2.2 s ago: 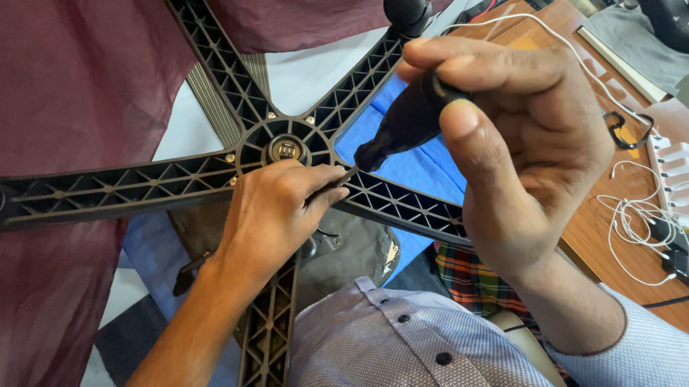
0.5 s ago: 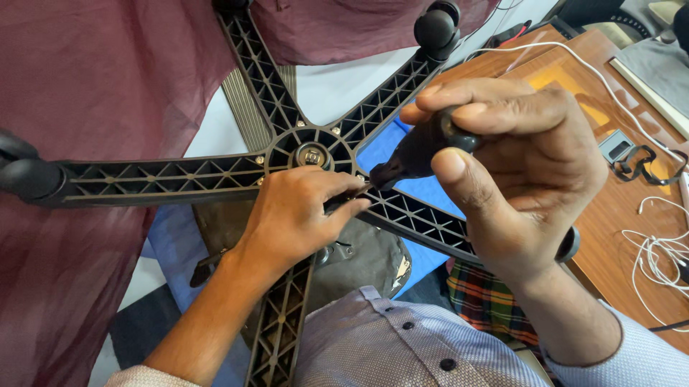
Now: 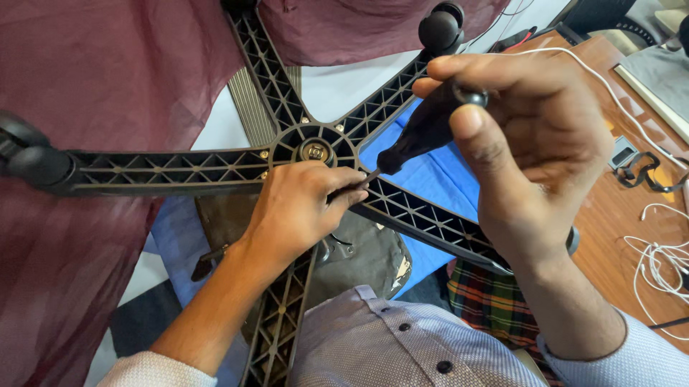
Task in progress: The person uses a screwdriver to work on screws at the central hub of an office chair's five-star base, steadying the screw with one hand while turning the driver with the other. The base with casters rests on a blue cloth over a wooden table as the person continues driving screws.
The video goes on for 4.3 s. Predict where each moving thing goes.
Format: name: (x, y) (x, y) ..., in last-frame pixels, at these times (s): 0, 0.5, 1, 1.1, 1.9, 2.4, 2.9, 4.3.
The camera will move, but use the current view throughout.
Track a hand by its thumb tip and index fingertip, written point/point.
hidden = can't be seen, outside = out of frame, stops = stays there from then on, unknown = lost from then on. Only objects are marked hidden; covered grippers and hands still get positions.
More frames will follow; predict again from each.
right hand: (461, 123)/(482, 91) (445, 143)/(470, 104) (437, 133)/(462, 98) (444, 136)/(465, 102) (448, 104)/(475, 71) (426, 117)/(456, 96) (435, 111)/(464, 95) (456, 129)/(474, 105)

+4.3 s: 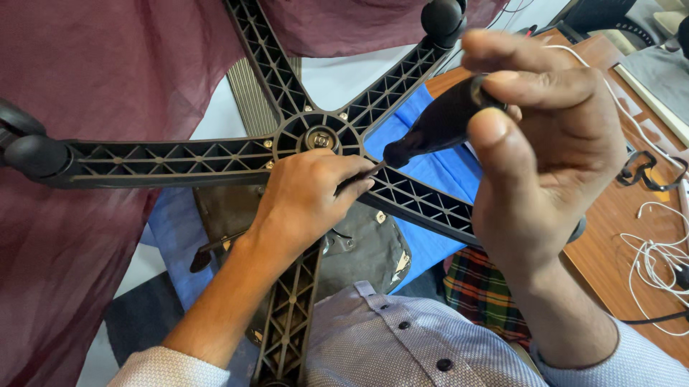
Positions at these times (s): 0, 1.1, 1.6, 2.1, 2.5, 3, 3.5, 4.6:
black-handled screwdriver: (424, 133) (427, 130) (417, 136) (412, 139) (419, 135) (425, 135) (434, 131) (430, 120)
right hand: (483, 114)/(500, 91) (469, 105)/(504, 83) (442, 130)/(475, 99) (442, 122)/(476, 106) (453, 115)/(494, 91) (476, 129)/(504, 99) (493, 115)/(520, 96) (478, 90)/(524, 70)

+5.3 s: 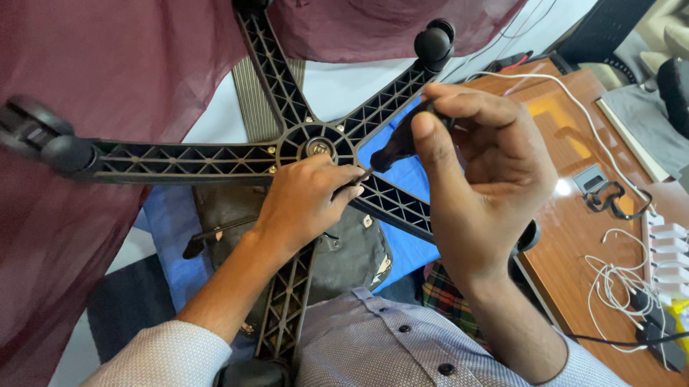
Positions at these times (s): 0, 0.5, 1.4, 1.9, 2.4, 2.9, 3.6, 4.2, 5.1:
black-handled screwdriver: (399, 143) (401, 144) (395, 155) (397, 155) (399, 152) (398, 152) (410, 145) (407, 150) (413, 147)
right hand: (426, 126)/(449, 110) (433, 124)/(449, 108) (416, 138)/(444, 125) (416, 134)/(446, 124) (420, 129)/(451, 125) (418, 124)/(450, 119) (449, 126)/(472, 112) (443, 130)/(465, 121) (456, 133)/(474, 116)

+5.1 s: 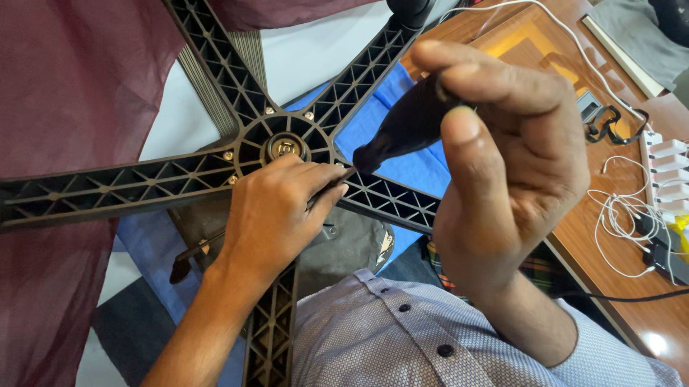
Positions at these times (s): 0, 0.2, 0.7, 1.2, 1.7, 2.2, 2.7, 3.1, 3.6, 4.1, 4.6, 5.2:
black-handled screwdriver: (393, 138) (385, 147) (383, 155) (384, 150) (393, 143) (391, 144) (398, 143) (391, 150) (391, 150) (392, 148) (386, 146) (392, 138)
right hand: (447, 124)/(470, 93) (419, 118)/(455, 104) (415, 134)/(454, 124) (417, 134)/(460, 110) (431, 134)/(468, 116) (443, 134)/(470, 110) (458, 125)/(474, 102) (427, 130)/(467, 111) (461, 122)/(477, 92) (431, 131)/(460, 105) (426, 125)/(451, 102) (446, 122)/(474, 88)

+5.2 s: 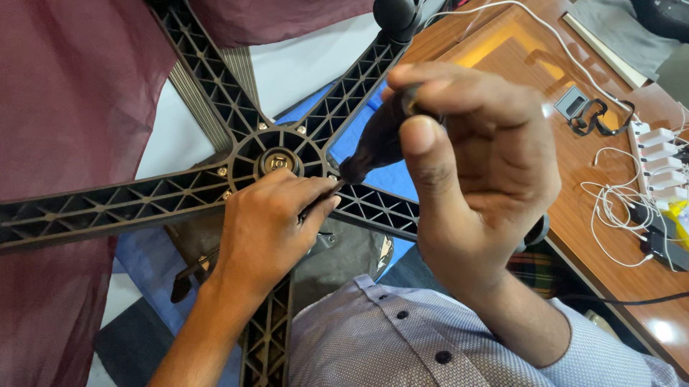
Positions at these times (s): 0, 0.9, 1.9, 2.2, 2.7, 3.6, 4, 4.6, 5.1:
right hand: (419, 134)/(443, 101) (403, 140)/(437, 114) (387, 149)/(426, 112) (419, 140)/(438, 101) (418, 143)/(434, 115) (391, 160)/(429, 126) (414, 153)/(431, 115) (420, 152)/(437, 118) (439, 151)/(435, 115)

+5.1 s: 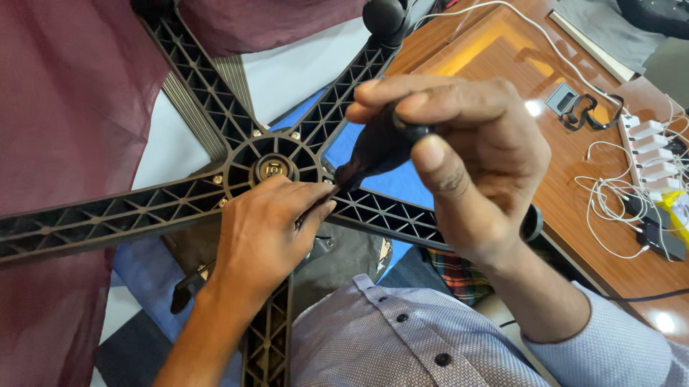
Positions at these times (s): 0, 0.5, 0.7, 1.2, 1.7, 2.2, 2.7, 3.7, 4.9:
right hand: (431, 152)/(426, 115) (441, 164)/(451, 128) (413, 160)/(437, 137) (412, 161)/(434, 141) (391, 151)/(427, 122) (398, 165)/(427, 130) (411, 159)/(436, 134) (416, 146)/(434, 126) (426, 160)/(429, 130)

